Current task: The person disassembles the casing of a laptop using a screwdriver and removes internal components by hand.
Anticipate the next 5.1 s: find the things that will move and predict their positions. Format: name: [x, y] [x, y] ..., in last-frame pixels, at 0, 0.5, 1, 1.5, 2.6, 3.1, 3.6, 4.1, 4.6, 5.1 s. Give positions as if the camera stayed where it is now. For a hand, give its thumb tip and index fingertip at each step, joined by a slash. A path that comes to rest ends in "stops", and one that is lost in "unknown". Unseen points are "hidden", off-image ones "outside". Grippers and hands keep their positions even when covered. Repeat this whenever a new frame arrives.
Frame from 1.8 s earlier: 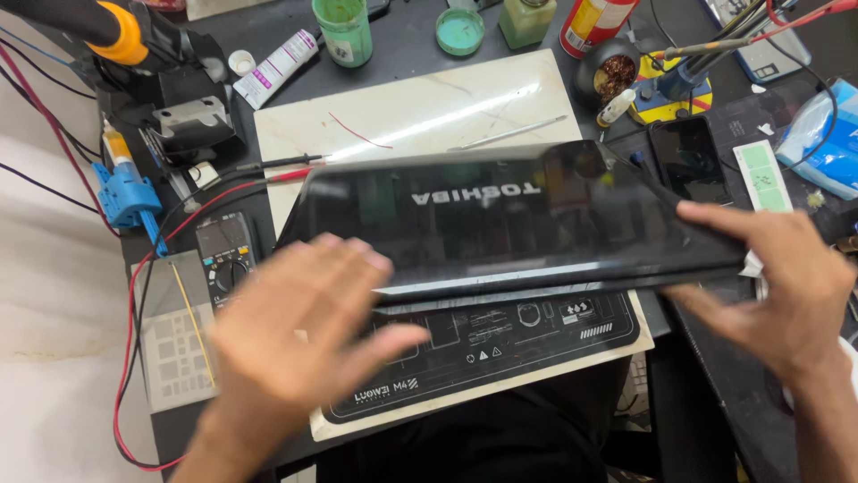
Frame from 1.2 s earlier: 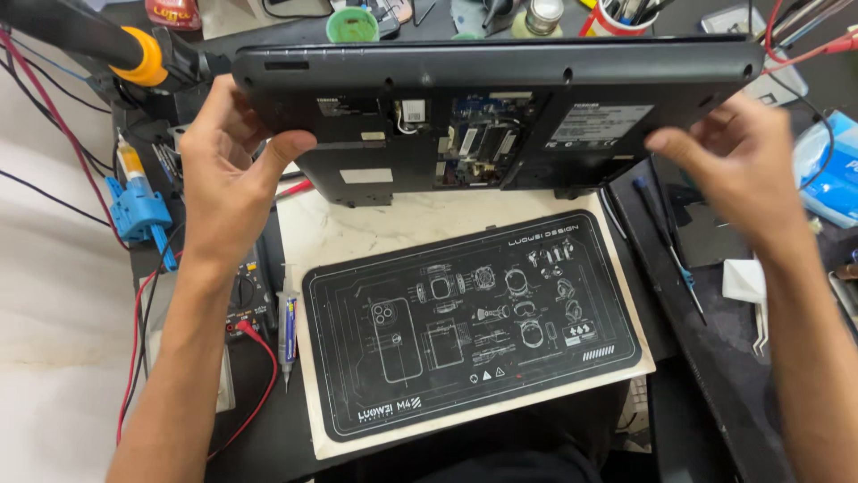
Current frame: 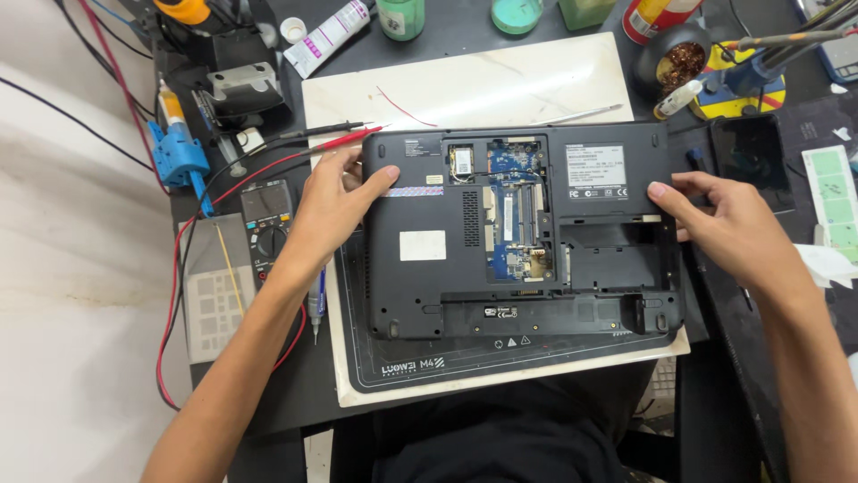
black screwdriver with blue cap: [702, 174] [702, 174] [702, 174] [720, 186] outside outside [847, 210] [840, 194] [832, 197] [844, 199]
left hand: [395, 173]/[384, 162] [390, 177]/[376, 169] [390, 184]/[382, 157] [500, 160]/[520, 136] [676, 164]/[687, 166] [647, 153]/[657, 152] [668, 174]/[680, 176] [796, 222]/[802, 211] [789, 220]/[833, 199] [792, 236]/[812, 225]
right hand: [652, 192]/[661, 187] [649, 200]/[669, 193] [714, 181]/[705, 171] [719, 193]/[738, 169] outside [846, 211]/outside [820, 216]/outside [799, 206]/outside [856, 188]/outside [818, 204]/outside

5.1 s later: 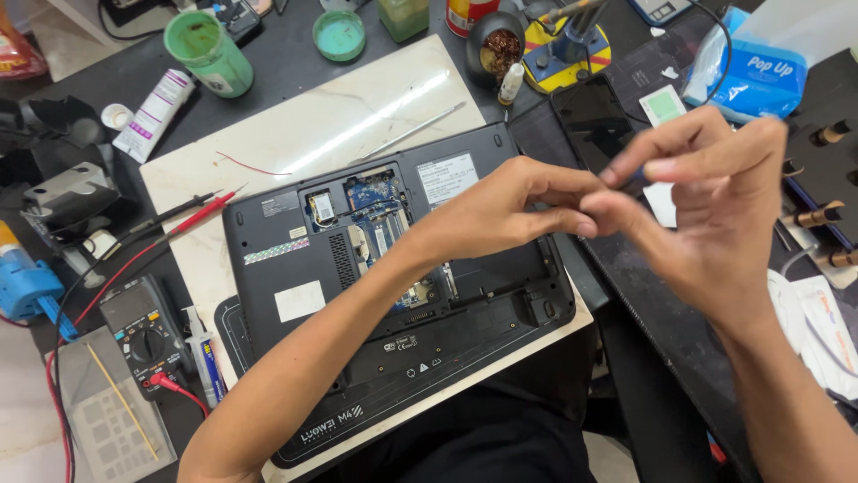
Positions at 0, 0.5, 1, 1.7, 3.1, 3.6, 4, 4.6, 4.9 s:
black screwdriver with blue cap: [617, 190] [628, 190] [620, 188] [618, 187] [617, 205] [616, 204] [612, 202] [697, 152] [700, 138]
left hand: [598, 229]/[616, 211] [616, 240]/[615, 187] [605, 220]/[612, 190] [602, 223]/[610, 181] [600, 230]/[601, 207] [602, 239]/[584, 217] [565, 272]/[576, 204] [562, 228]/[555, 218] [568, 204]/[548, 199]
right hand: [602, 198]/[672, 153] [624, 187]/[692, 142] [640, 196]/[689, 156] [645, 198]/[681, 156] [639, 212]/[671, 176] [611, 231]/[661, 186] [620, 201]/[678, 142] [743, 136]/outside [757, 113]/outside

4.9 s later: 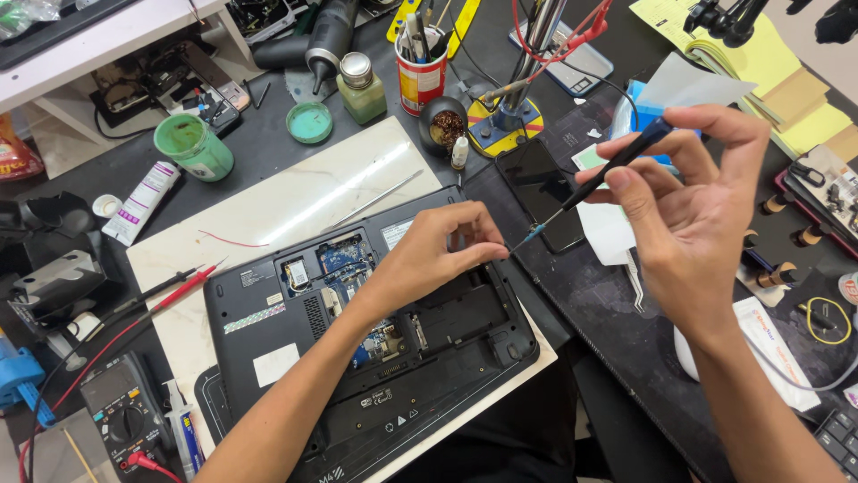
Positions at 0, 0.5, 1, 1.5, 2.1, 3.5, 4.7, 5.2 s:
black screwdriver with blue cap: [582, 193] [569, 193] [575, 192] [593, 195] [598, 208] [590, 214] [131, 331] [119, 305]
left hand: [505, 254]/[490, 251] [508, 252]/[482, 245] [517, 277]/[479, 248] [512, 283]/[503, 289] [512, 296]/[486, 313] [506, 311]/[487, 339] [123, 390]/[132, 329] [163, 316]/[159, 270]
right hand: [615, 172]/[676, 119] [605, 178]/[660, 131] [612, 175]/[672, 123] [649, 169]/[697, 117] [652, 183]/[694, 131] [634, 182]/[671, 139] [168, 324]/[148, 297] [134, 303]/[114, 270]

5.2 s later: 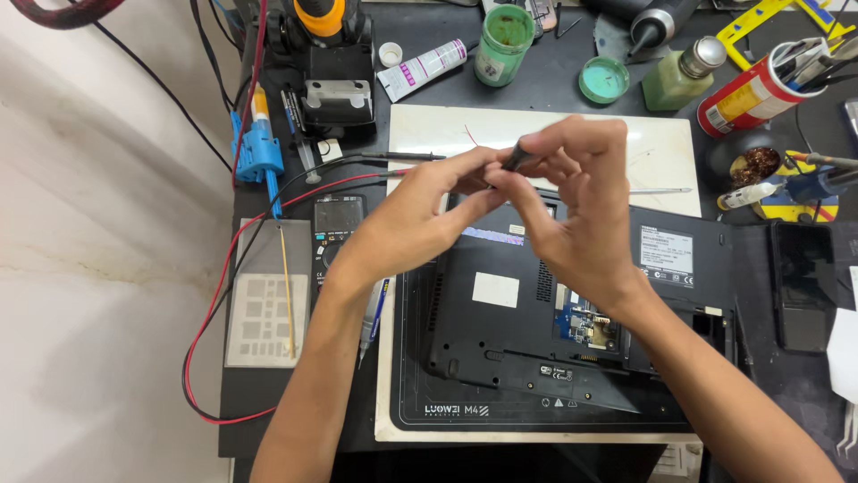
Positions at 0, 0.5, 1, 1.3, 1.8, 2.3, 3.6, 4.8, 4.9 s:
black screwdriver with blue cap: [503, 169] [489, 164] [500, 152] [496, 161] [499, 154] [503, 160] [680, 123] [704, 140] [697, 141]
left hand: [501, 197]/[516, 152] [486, 179]/[507, 164] [496, 186]/[508, 167] [513, 182]/[503, 156] [497, 187]/[498, 173] [508, 177]/[487, 168] [527, 196]/[517, 191] [575, 209]/[571, 196] [588, 204]/[585, 187]
right hand: [503, 173]/[543, 138] [497, 146]/[527, 126] [514, 151]/[531, 118] [497, 154]/[521, 114] [506, 160]/[518, 122] [495, 174]/[524, 125] [730, 110]/[790, 73] [761, 112]/[810, 83] [750, 120]/[799, 87]

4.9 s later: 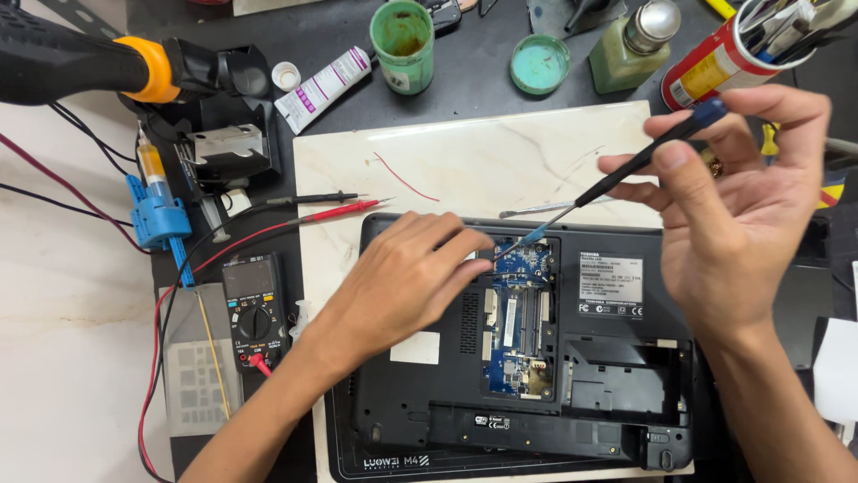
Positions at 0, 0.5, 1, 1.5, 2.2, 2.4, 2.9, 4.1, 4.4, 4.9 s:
black screwdriver with blue cap: [606, 185] [632, 193] [655, 188] [655, 183] [654, 185] [601, 188] [565, 198] [546, 215] [549, 213] [550, 209]
left hand: [484, 270]/[481, 248] [435, 275]/[456, 251] [440, 289]/[457, 276] [449, 285]/[468, 266] [445, 279]/[459, 265] [446, 276]/[464, 261] [446, 274]/[462, 257] [438, 273]/[461, 255] [434, 274]/[460, 255] [442, 274]/[460, 257]
right hand: [667, 158]/[732, 108] [707, 153]/[776, 113] [742, 146]/[810, 99] [747, 144]/[807, 98] [736, 145]/[797, 97] [664, 149]/[725, 110] [613, 162]/[658, 134] [595, 177]/[624, 160] [597, 178]/[627, 160] [598, 175]/[628, 153]

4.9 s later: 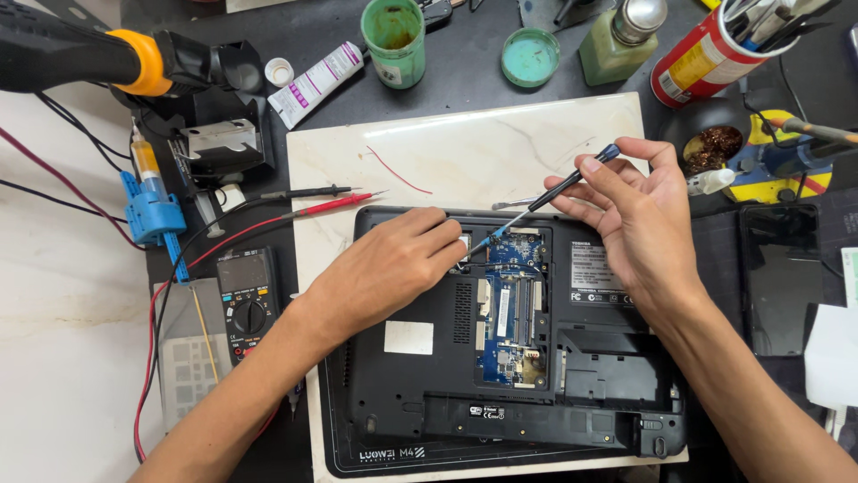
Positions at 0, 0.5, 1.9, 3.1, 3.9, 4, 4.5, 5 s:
black screwdriver with blue cap: [543, 200] [542, 196] [618, 157] [738, 163] [811, 145] [815, 147] [815, 155] [800, 156]
left hand: [436, 265]/[454, 249] [440, 264]/[443, 248] [431, 276]/[443, 262] [440, 277]/[451, 267] [438, 277]/[448, 268] [437, 279]/[448, 268] [439, 270]/[450, 252] [445, 269]/[444, 256]
right hand: [589, 164]/[620, 142] [589, 161]/[616, 140] [696, 110]/[730, 84] outside outside outside outside outside/[857, 80]

